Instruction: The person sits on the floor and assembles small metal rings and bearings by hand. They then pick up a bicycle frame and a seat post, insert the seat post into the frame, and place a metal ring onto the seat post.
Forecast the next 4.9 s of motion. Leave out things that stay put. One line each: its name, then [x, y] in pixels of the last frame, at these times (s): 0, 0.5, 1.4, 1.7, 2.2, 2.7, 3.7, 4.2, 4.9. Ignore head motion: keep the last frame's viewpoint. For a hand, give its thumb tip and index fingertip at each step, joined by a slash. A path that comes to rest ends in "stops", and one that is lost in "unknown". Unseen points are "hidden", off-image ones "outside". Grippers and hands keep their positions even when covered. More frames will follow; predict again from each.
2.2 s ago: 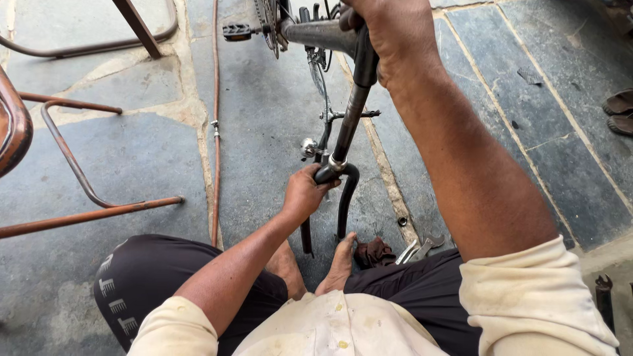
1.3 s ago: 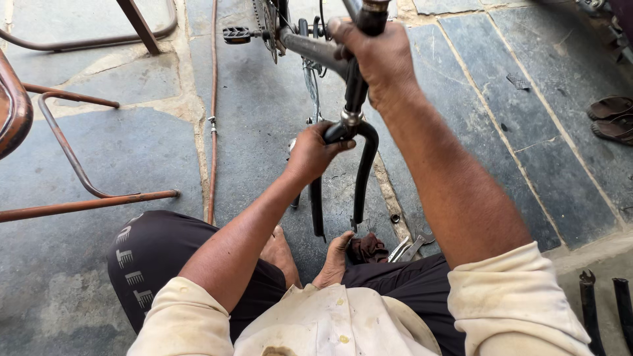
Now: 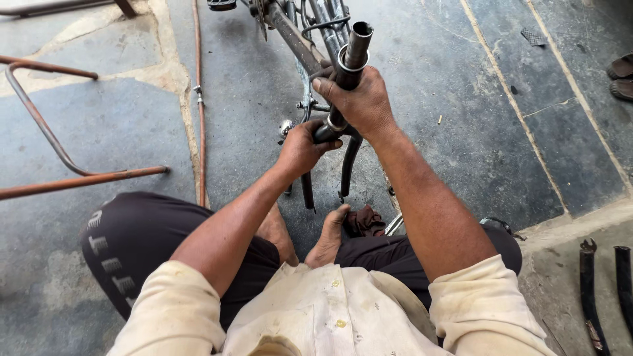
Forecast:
bicycle frame: [315, 59] [309, 66] [309, 65] [315, 64] [316, 68] [309, 56] [322, 70] stops
left hand: [341, 147]/[330, 134] [336, 150]/[322, 134] [338, 140]/[326, 133] [340, 141]/[328, 133] [338, 160]/[320, 118] [390, 64]/[331, 11] [352, 227]/[373, 177] [248, 203]/[252, 203] [361, 229]/[360, 237]
right hand: [315, 90]/[322, 88] [334, 92]/[357, 46] [350, 64]/[350, 47] [352, 72]/[353, 55] [373, 98]/[374, 69] [333, 140]/[340, 141] [334, 245]/[355, 253] [317, 277]/[333, 270] [528, 314]/[539, 311]

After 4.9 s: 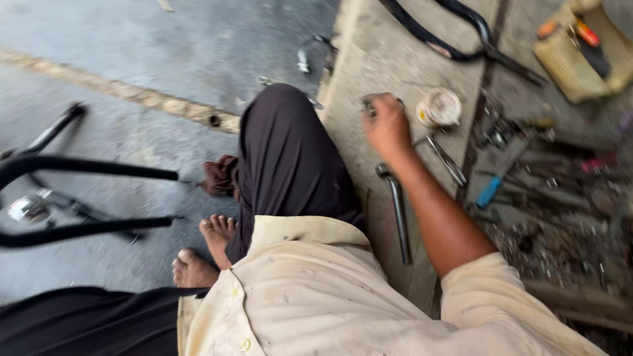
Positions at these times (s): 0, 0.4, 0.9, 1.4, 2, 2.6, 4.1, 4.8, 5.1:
black bicycle fork: [20, 183] [20, 183] [20, 183] [5, 193] [3, 191] outside outside outside outside
ball bearing ring: hidden [398, 120] [343, 88] [185, 119] outside outside stops
wide threaded metal ring: [369, 105] [369, 105] [369, 105] [369, 105] [369, 105] hidden outside outside outside
left hand: [200, 206]/[208, 212] [201, 211]/[210, 214] outside outside outside outside outside outside outside
right hand: [364, 115]/[368, 103] [378, 133]/[391, 118] [329, 95]/[342, 82] outside outside [75, 110]/[47, 84] outside outside outside

